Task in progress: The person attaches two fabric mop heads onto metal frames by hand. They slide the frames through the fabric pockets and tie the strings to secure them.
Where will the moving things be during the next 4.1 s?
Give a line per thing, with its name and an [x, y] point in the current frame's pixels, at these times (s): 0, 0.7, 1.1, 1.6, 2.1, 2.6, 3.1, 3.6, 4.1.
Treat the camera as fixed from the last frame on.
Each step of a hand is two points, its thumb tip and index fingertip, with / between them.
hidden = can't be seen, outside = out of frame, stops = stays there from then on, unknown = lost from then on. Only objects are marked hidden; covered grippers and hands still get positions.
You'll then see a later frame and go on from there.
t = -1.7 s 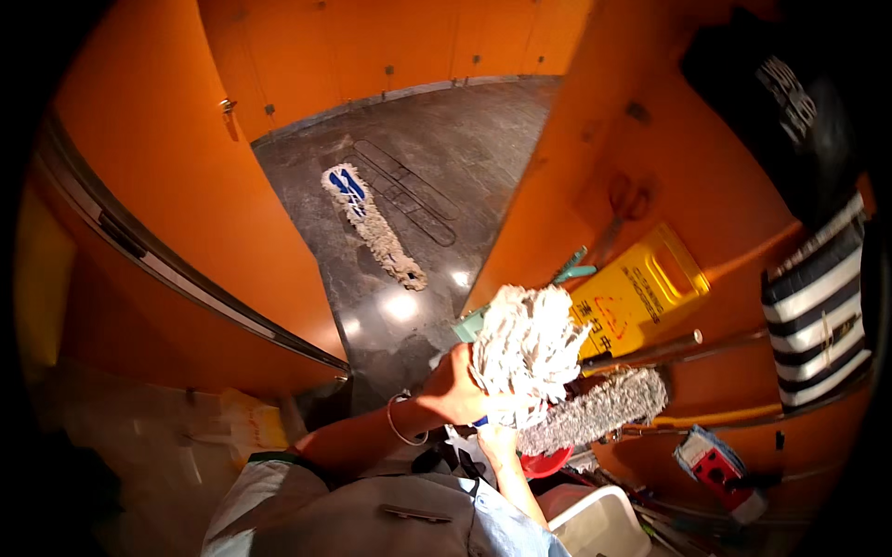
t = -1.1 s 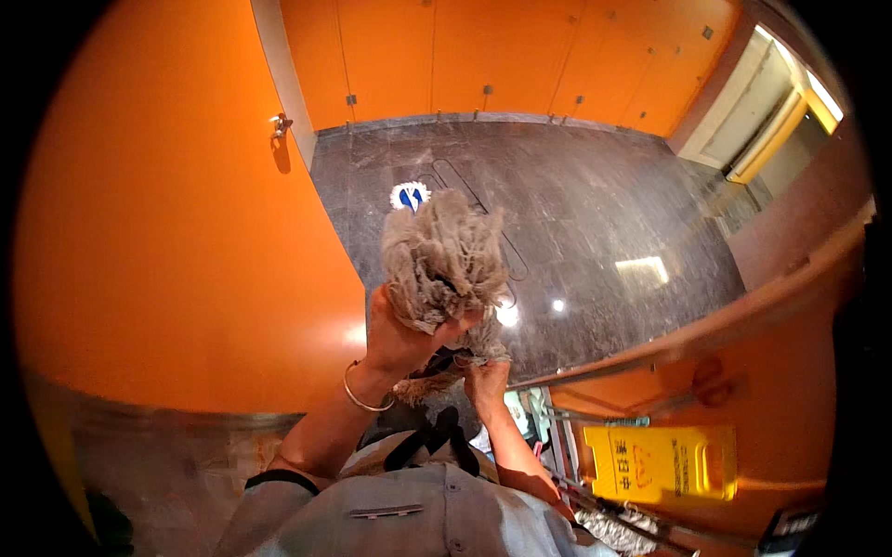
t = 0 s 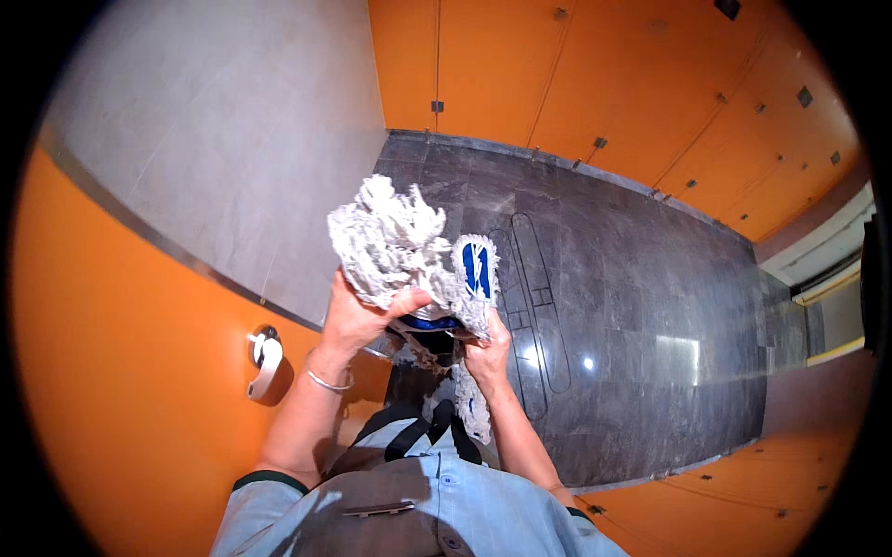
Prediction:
blue mop head with grey-white fringe: [411, 272] [328, 294] [301, 256] [403, 191] [462, 166] [502, 161] [544, 252] [514, 318] [514, 318]
blue mop head with white fringe: [475, 292] [475, 292] [475, 292] [475, 292] [475, 292] [475, 292] [475, 292] [475, 292] [448, 327]
left hand: [427, 295]/[410, 256] [331, 251]/[306, 241] [355, 236]/[320, 228] [464, 254]/[450, 222] [444, 156]/[462, 120] [501, 121]/[520, 110] [529, 226]/[553, 215] [465, 271]/[482, 260] [452, 300]/[465, 296]
right hand: [463, 327]/[465, 306] [372, 216]/[367, 207] [372, 236]/[370, 222] [433, 256]/[444, 230] [417, 147]/[435, 140] [476, 116]/[482, 117] [518, 207]/[529, 213] [458, 384]/[453, 389] [427, 380]/[420, 381]

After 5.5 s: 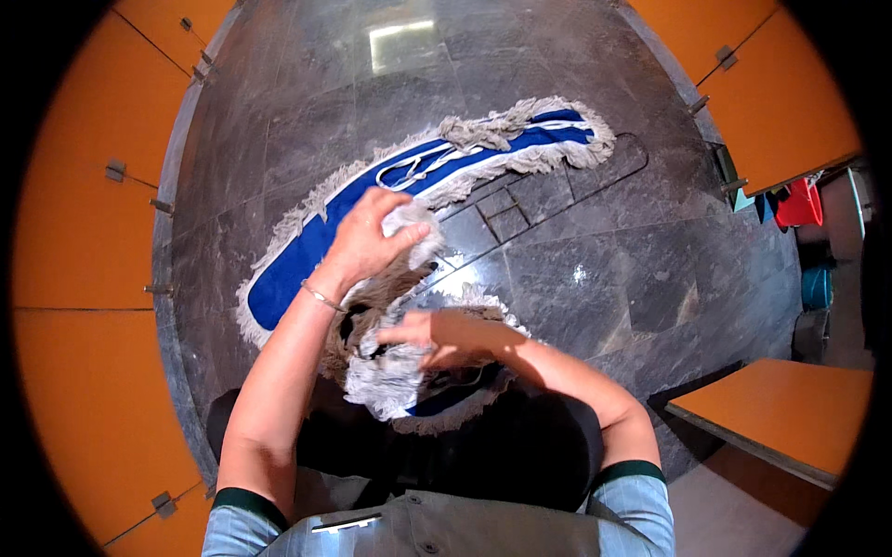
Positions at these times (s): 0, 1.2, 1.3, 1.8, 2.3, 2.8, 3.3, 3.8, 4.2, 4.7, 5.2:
blue mop head with white fringe: [404, 341] [388, 302] [379, 302] [401, 358] [382, 350] [402, 348] [387, 339] [392, 334] [401, 348] [396, 346] [389, 344]
metal wire mop frame: [503, 217] [503, 217] [503, 217] [503, 217] [503, 217] [503, 217] [503, 217] [494, 206] [503, 228] [587, 242] [567, 289]
left hand: [421, 233]/[405, 203] [292, 341]/[296, 317] [283, 353]/[282, 329] [262, 368]/[244, 356] [259, 370]/[253, 341] [279, 393]/[280, 380] [207, 387]/[195, 387] [285, 349]/[283, 323] [380, 348]/[365, 344] [383, 344]/[371, 334] [364, 336]/[366, 327]
right hand: [428, 353]/[399, 325] [573, 286]/[581, 291] [592, 287]/[606, 297] [535, 256]/[550, 239] [529, 331]/[537, 293] [587, 298]/[618, 287] [607, 299]/[621, 282] [493, 223]/[501, 206] [498, 239]/[513, 229] [620, 238]/[631, 238] [616, 294]/[629, 293]

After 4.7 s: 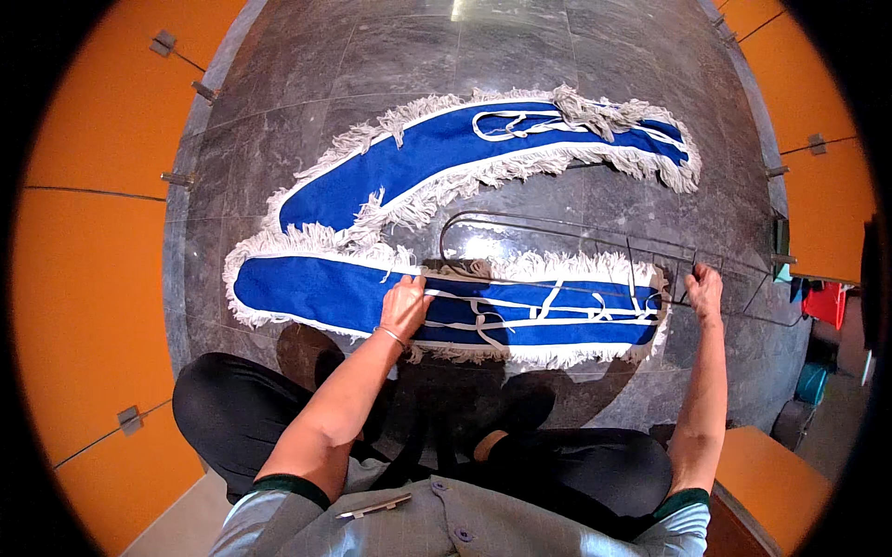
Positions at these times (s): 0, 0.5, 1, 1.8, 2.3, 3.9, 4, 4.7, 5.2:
blue mop head with white fringe: [446, 306] [442, 304] [445, 307] [452, 295] [454, 303] [469, 298] [472, 298] [481, 296] [472, 306]
metal wire mop frame: [669, 272] [634, 307] [602, 335] [514, 314] [494, 310] [518, 296] [518, 296] [532, 285] [524, 311]
left hand: [431, 300]/[421, 286] [416, 286]/[420, 277] [418, 286]/[420, 282] [418, 292]/[414, 290] [423, 282]/[423, 275] [492, 341]/[496, 329] [492, 343]/[496, 331] [521, 309]/[534, 256] [523, 328]/[535, 292]
right hand: [691, 277]/[699, 281] [668, 326]/[679, 331] [652, 357]/[659, 354] [433, 324]/[429, 316] [659, 310]/[677, 308] [618, 355]/[620, 347] [620, 356]/[622, 347] [655, 319]/[657, 316] [652, 329]/[653, 327]

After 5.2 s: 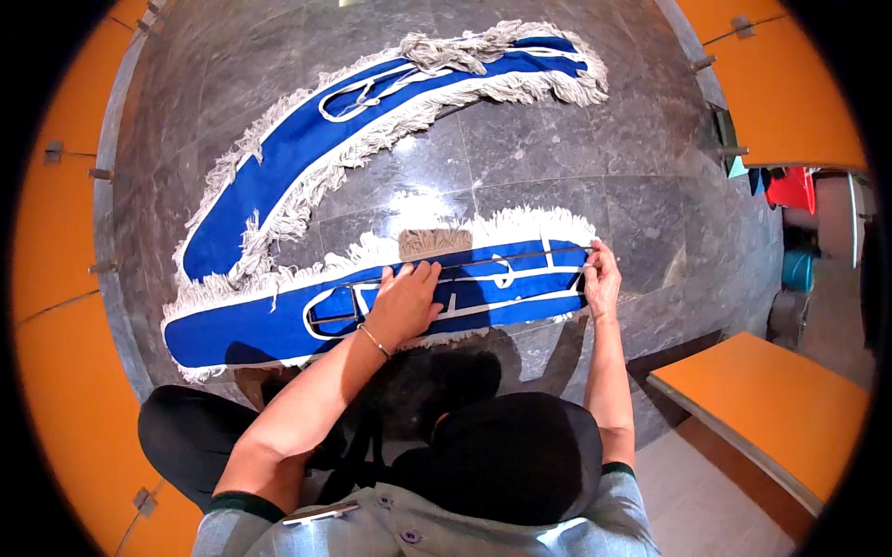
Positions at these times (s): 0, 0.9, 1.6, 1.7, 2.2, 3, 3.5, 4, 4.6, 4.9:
blue mop head with white fringe: [383, 299] [368, 316] [370, 304] [370, 302] [371, 304] [379, 302] [389, 297] [396, 287] stops
metal wire mop frame: [439, 288] [430, 313] [422, 287] [423, 286] [431, 288] [432, 290] [437, 284] [340, 298] stops
left hand: [437, 309]/[437, 267] [442, 326]/[442, 289] [381, 298]/[393, 272] [380, 298]/[392, 274] [377, 301]/[389, 280] [404, 280]/[412, 265] [403, 263]/[409, 256] [396, 257]/[405, 247] [397, 254]/[406, 244] [398, 266]/[406, 252]
right hand: [592, 265]/[591, 262] [510, 286]/[510, 264] [533, 246]/[530, 236] [546, 241]/[542, 228] [580, 244]/[606, 236] [608, 237]/[614, 232] [613, 225]/[611, 220] [616, 221]/[614, 215] [612, 235]/[611, 229] [585, 273]/[591, 257]

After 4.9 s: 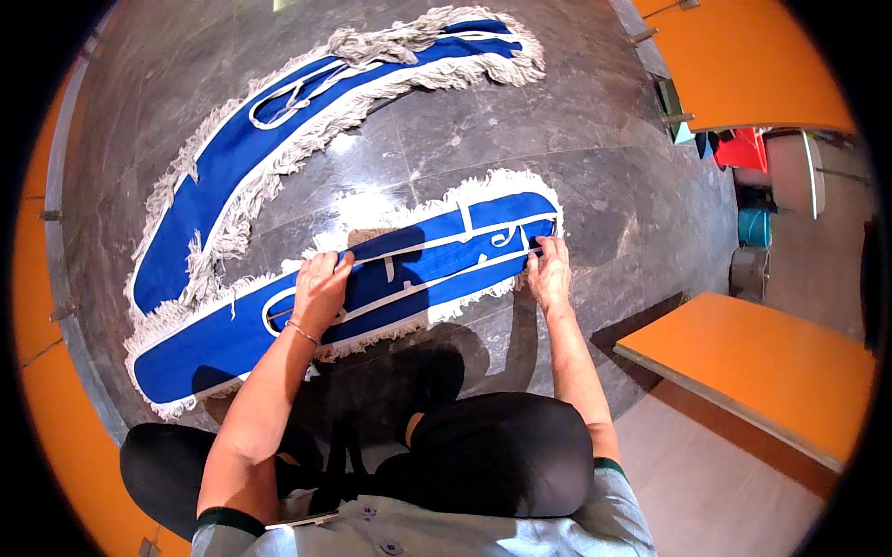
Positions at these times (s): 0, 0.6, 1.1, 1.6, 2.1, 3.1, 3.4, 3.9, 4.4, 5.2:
blue mop head with white fringe: [348, 292] [355, 298] [355, 300] [352, 299] [346, 291] [419, 264] [421, 260] [416, 251] [422, 244] [411, 245]
left hand: [342, 273]/[347, 258] [344, 299]/[352, 278] [360, 276]/[357, 270] [367, 270]/[358, 270] [383, 275]/[388, 266] [540, 265]/[549, 260] [537, 269]/[556, 250] [530, 261]/[533, 259] [541, 260]/[548, 257] [527, 232]/[518, 236]
right hand: [532, 256]/[537, 240] [550, 285]/[558, 280] [529, 284]/[540, 278] [569, 277]/[568, 271] [519, 256]/[534, 252] [563, 263]/[559, 269] [563, 255]/[561, 266] [539, 275]/[536, 282] [542, 253]/[537, 244] [558, 259]/[558, 257]

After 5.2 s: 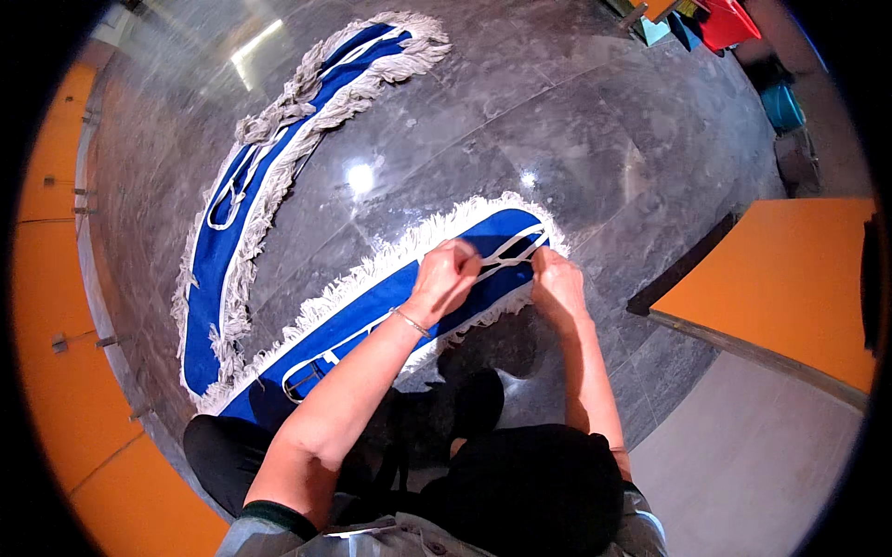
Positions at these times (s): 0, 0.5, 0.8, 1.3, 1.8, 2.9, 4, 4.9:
blue mop head with white fringe: [371, 312] [369, 310] [368, 307] [367, 307] [364, 307] [342, 335] [330, 341] [326, 341]
left hand: [480, 255]/[477, 261] [509, 267]/[506, 255] [510, 259]/[497, 257] [495, 256]/[495, 251] [499, 246]/[499, 240] [397, 308]/[391, 301] [412, 296]/[418, 292] [435, 303]/[440, 284]
right hand: [539, 264]/[541, 261] [515, 255]/[507, 252] [519, 258]/[514, 247] [517, 265]/[513, 257] [509, 253]/[504, 246] [421, 317]/[434, 307] [442, 326]/[444, 313] [459, 289]/[461, 284]

